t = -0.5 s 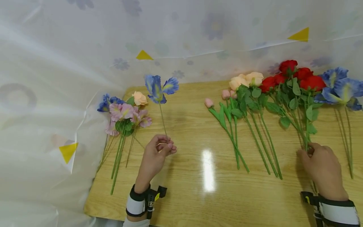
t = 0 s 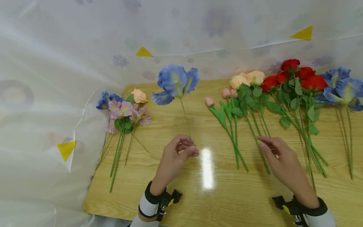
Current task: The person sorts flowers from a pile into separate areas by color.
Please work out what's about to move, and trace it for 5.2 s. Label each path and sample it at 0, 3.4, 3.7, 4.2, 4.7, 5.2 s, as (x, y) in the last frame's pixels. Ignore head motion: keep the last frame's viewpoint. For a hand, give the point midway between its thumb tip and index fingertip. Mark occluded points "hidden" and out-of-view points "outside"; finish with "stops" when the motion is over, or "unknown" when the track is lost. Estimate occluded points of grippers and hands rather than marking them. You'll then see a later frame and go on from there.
blue iris: (180, 96) (345, 119) stops
pink iris: (121, 112) (139, 91) (163, 85) (209, 93) (212, 101) (208, 117)
left hand: (197, 146) (150, 135) (168, 132) (202, 140) (160, 138) (117, 155)
right hand: (261, 141) (320, 128) (263, 121) (201, 122) (208, 129) (212, 141)

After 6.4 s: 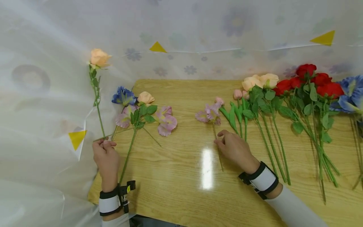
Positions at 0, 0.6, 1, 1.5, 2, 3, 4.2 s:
peach rose with leaves: (96, 96) (85, 78) (135, 59) (188, 65) (269, 59) (293, 88) (280, 100)
pink iris: (163, 122) (163, 122) (163, 122) (163, 122) (163, 122) (158, 121) (140, 76)
left hand: (106, 140) (100, 135) (162, 127) (208, 128) (148, 130) (131, 146) (162, 123)
right hand: (218, 139) (211, 138) (202, 136) (209, 139) (269, 123) (305, 134) (269, 134)

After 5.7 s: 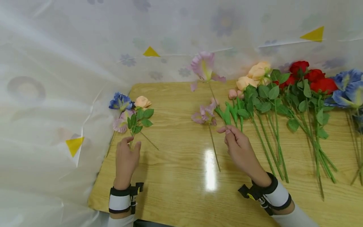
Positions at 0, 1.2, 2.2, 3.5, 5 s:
pink iris: (208, 81) (185, 109) stops
peach rose with leaves: (136, 124) (128, 113) (173, 89) (259, 73) (272, 97)
pink iris: (122, 123) (122, 123) (122, 123) (122, 123) (140, 100)
left hand: (139, 140) (133, 145) (190, 139) (146, 144) (146, 131)
right hand: (224, 131) (212, 141) (193, 151) (268, 128) (290, 137)

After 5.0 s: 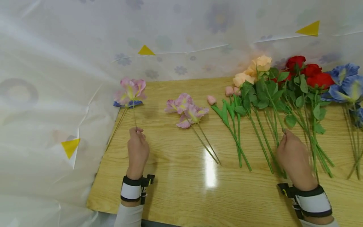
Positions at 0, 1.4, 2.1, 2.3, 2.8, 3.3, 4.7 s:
pink iris: (133, 100) (214, 88) (210, 89) (214, 90) (206, 104) (212, 113) (213, 115)
blue iris: (124, 104) (124, 104) (124, 104) (124, 104) (124, 104) (130, 108) (159, 71)
left hand: (142, 131) (213, 134) (177, 125) (140, 127) (118, 143) (117, 150) (180, 132)
right hand: (287, 133) (223, 141) (217, 145) (219, 143) (217, 146) (218, 151) (208, 138)

